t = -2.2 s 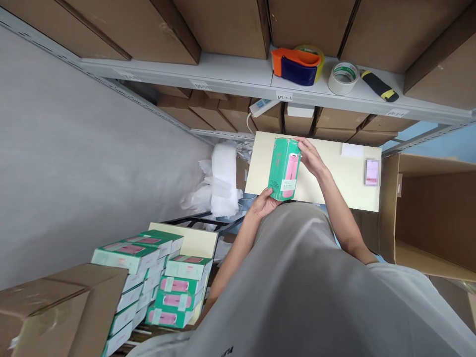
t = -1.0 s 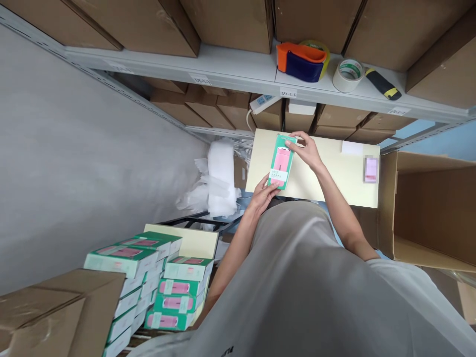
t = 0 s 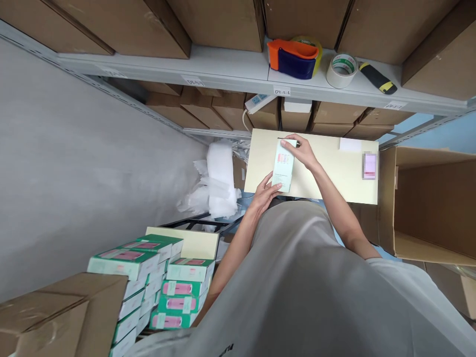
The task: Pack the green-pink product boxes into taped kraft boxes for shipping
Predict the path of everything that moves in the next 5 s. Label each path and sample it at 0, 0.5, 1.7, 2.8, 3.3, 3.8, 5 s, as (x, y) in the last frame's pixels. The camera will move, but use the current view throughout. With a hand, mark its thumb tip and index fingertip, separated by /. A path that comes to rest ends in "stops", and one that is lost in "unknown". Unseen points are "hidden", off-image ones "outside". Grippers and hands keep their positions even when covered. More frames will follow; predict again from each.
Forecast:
green-pink product box: (283, 166) (286, 165) (282, 162) (270, 164) (267, 175) (276, 162) (284, 165)
left hand: (282, 184)/(276, 171) (273, 181)/(277, 172) (276, 180)/(271, 167) (258, 160)/(265, 162) unknown
right hand: (281, 140)/(284, 141) (288, 143)/(286, 140) (288, 143)/(291, 140) (265, 181)/(267, 163) (264, 202)/(259, 194) (281, 144)/(286, 144) (292, 167)/(285, 177)

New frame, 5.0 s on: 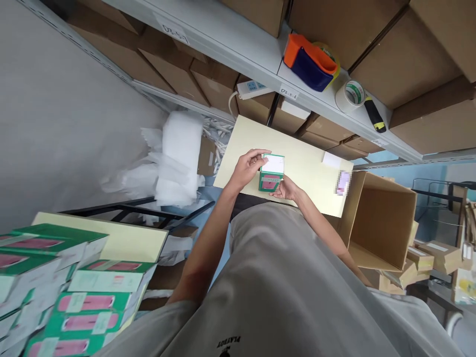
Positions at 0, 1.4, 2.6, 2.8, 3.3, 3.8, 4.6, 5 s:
left hand: (268, 160)/(269, 155) (264, 183)/(264, 171) (258, 185)/(250, 167) (258, 189)/(256, 172) (270, 189)/(262, 176) (263, 189)/(265, 174) (261, 188)/(259, 172) (267, 184)/(261, 167)
right hand: (276, 174)/(268, 183) (285, 165)/(284, 166) (284, 166)/(283, 168) (284, 166)/(282, 169) (284, 168)/(281, 169) (283, 169)/(279, 169) (279, 167)/(277, 169) (279, 165)/(277, 169)

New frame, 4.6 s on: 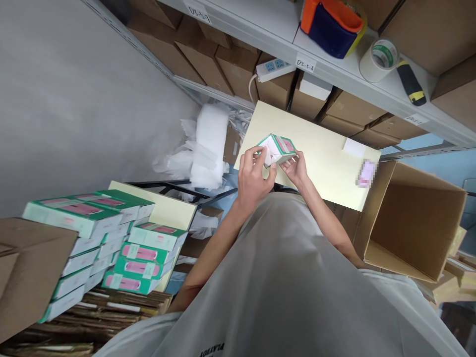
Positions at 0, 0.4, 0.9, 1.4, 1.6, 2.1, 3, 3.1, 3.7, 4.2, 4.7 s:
green-pink product box: (277, 150) (279, 150) (280, 165) (281, 165) (283, 166) (285, 165) (287, 168) stops
left hand: (271, 164)/(270, 148) (277, 160)/(273, 143) (274, 164)/(278, 153) (274, 168)/(279, 151) (273, 169)/(278, 150) (280, 167)/(286, 157) (286, 169)/(287, 168) stops
right hand: (293, 149)/(291, 151) (293, 148)/(291, 152) (288, 159)/(284, 163) (284, 162)/(289, 167) (282, 166)/(287, 170) (289, 164)/(290, 167) (291, 171)/(292, 167) (290, 171)/(292, 168) (289, 174)/(287, 170) (292, 168)/(289, 164) (289, 168)/(285, 166)

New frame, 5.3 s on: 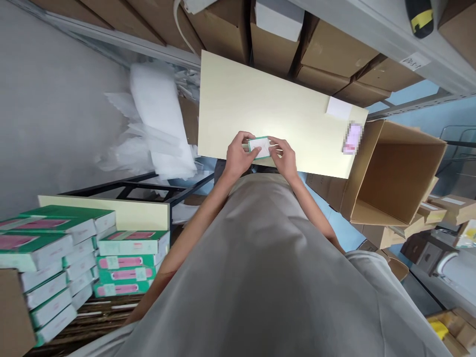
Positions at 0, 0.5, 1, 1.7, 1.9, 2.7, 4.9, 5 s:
green-pink product box: (260, 148) (261, 145) (247, 146) (251, 113) (259, 108) (267, 123) (267, 137) (278, 126)
left hand: (259, 149)/(254, 139) (259, 147)/(257, 135) (260, 148)/(244, 127) (227, 117)/(245, 125) (233, 123)/(231, 113) (249, 143)/(240, 121) (238, 129)/(243, 132) (240, 137)/(240, 137)
right hand: (268, 146)/(264, 135) (268, 149)/(265, 135) (263, 147)/(259, 139) (273, 82)/(267, 70) (277, 63)/(273, 58) (253, 61)/(258, 62) (258, 117)/(263, 95) (289, 74)/(293, 75)

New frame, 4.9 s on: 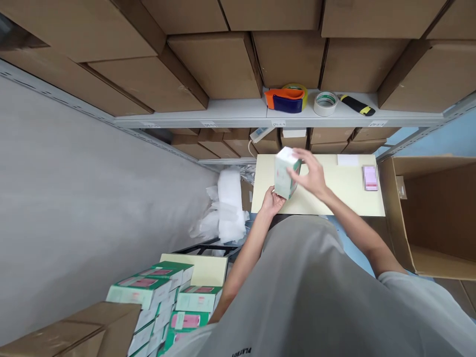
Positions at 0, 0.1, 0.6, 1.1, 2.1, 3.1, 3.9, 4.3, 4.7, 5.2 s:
green-pink product box: (286, 173) (291, 170) (295, 178) (279, 179) (266, 170) stops
small kraft box with white labels: hidden hidden hidden hidden hidden outside outside (148, 319) (305, 196) (315, 181)
left hand: (277, 184)/(280, 184) (279, 188)/(278, 188) (294, 171)/(285, 168) (268, 182)/(263, 181) unknown
right hand: (286, 172)/(287, 162) (298, 150)/(302, 149) (287, 179)/(284, 185) (288, 166)/(294, 172) (269, 165)/(270, 156) outside outside (221, 328)/(232, 282) (336, 198)/(340, 193) (333, 193)/(332, 183)

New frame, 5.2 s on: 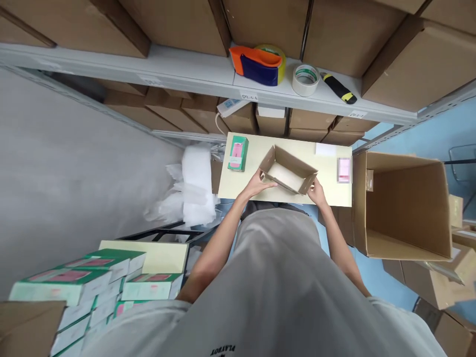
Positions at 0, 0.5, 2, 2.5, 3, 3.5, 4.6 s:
small kraft box with white labels: (288, 172) (289, 170) (291, 167) (291, 166) (286, 166) (286, 172) (282, 180)
left hand: (278, 183)/(271, 169) (261, 167)/(260, 168) (273, 162)/(267, 160) (273, 160)/(276, 162) (270, 161)/(271, 163) (270, 168)/(265, 166) (254, 94)/(253, 89)
right hand: (305, 185)/(306, 175) (310, 179)/(312, 177) (307, 167)/(310, 168) (308, 162)/(300, 165) unknown

